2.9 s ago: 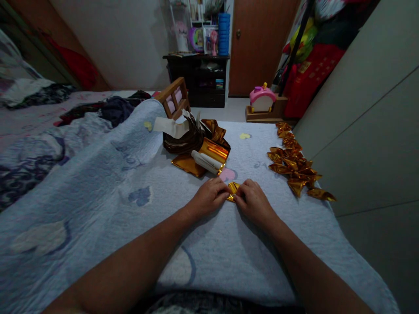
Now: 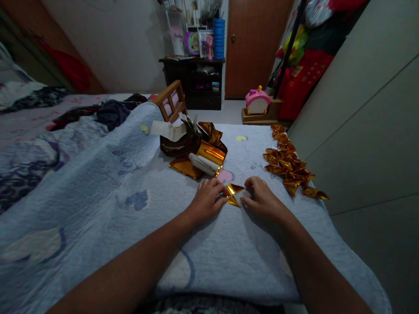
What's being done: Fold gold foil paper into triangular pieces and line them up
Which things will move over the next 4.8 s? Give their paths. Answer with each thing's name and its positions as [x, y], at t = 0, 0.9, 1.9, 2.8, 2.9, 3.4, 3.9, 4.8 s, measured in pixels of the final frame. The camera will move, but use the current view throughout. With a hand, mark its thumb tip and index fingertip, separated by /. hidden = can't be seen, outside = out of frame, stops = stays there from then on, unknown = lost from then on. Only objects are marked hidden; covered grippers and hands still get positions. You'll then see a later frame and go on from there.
left hand: [226, 199]/[227, 197] [232, 204]/[231, 197] [227, 201]/[229, 184] [229, 198]/[231, 195] [230, 198]/[232, 197] [232, 199]/[237, 197] stops
right hand: [244, 197]/[243, 190] [237, 189]/[235, 187] [244, 192]/[238, 182] [238, 195]/[236, 181] [238, 195]/[238, 182] [240, 192]/[242, 187] [241, 192]/[239, 191] [242, 191]/[239, 191]

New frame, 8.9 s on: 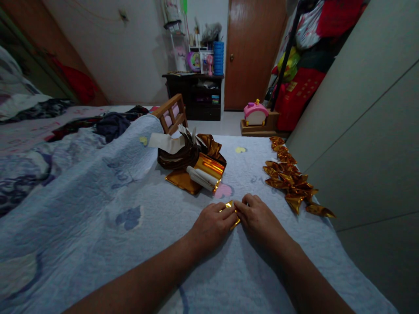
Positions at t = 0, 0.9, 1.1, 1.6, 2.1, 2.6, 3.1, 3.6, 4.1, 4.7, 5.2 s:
folded gold foil piece: [232, 215] [234, 213] [235, 214] [234, 212] [234, 214] [230, 210] [229, 204] [230, 210] stops
left hand: [237, 224]/[240, 217] [237, 225]/[239, 220] [237, 224]/[239, 219] [237, 230]/[241, 218] [231, 225]/[233, 218] [227, 222]/[232, 219] [228, 217]/[227, 216] [225, 214]/[224, 217] [229, 216]/[230, 215] [225, 214]/[224, 215] [224, 214]/[222, 214]
right hand: [237, 211]/[235, 212] [246, 223]/[238, 222] [247, 223]/[238, 223] [249, 221]/[244, 219] [244, 221]/[238, 219] [237, 217]/[229, 215] [236, 217]/[229, 217] [240, 211]/[233, 209] [238, 213]/[232, 215] [237, 211]/[235, 213] [235, 211]/[231, 214]

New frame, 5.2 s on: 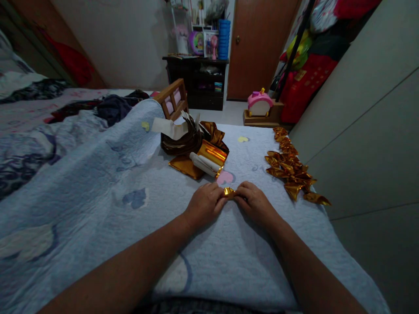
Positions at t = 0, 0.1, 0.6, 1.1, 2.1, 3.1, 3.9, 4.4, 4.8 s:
left hand: [225, 198]/[223, 199] [224, 197]/[222, 199] [223, 195]/[217, 197] [221, 193]/[217, 196] [221, 196]/[220, 195] [221, 197]/[220, 195] [223, 191]/[228, 191] stops
right hand: [235, 197]/[231, 199] [235, 196]/[233, 199] [237, 192]/[234, 192] [236, 192]/[234, 193] [227, 194]/[233, 192] [234, 195]/[235, 191] [237, 194]/[234, 188] stops

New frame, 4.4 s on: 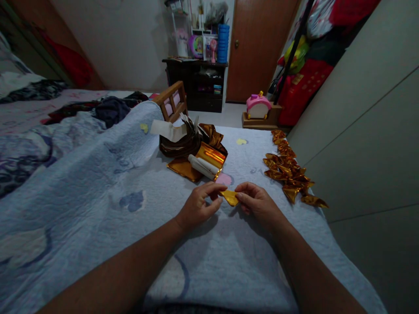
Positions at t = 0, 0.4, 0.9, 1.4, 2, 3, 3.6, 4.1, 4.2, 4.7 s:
left hand: [222, 198]/[228, 190] [226, 200]/[227, 191] [226, 202]/[226, 194] [227, 202]/[225, 198] [222, 195]/[220, 193] [221, 196]/[221, 193] [222, 199]/[220, 197] stops
right hand: [235, 194]/[236, 194] [235, 195]/[234, 194] [234, 196]/[231, 196] [234, 197]/[231, 195] [238, 204]/[231, 194] stops

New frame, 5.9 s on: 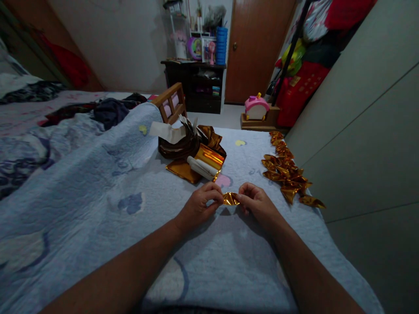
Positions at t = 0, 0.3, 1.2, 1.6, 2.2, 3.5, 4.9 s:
folded gold foil piece: [230, 199] [231, 199] [293, 176] [302, 176] [306, 185] stops
left hand: [222, 202]/[224, 206] [220, 203]/[225, 207] [219, 201]/[226, 186] [220, 203]/[228, 192] [218, 196]/[223, 195] [209, 183]/[211, 172] [205, 185]/[210, 179]
right hand: [234, 195]/[240, 197] [234, 196]/[241, 198] [293, 176]/[296, 175] [304, 176]/[308, 174] [254, 185]/[251, 185] [237, 198]/[234, 197] unknown

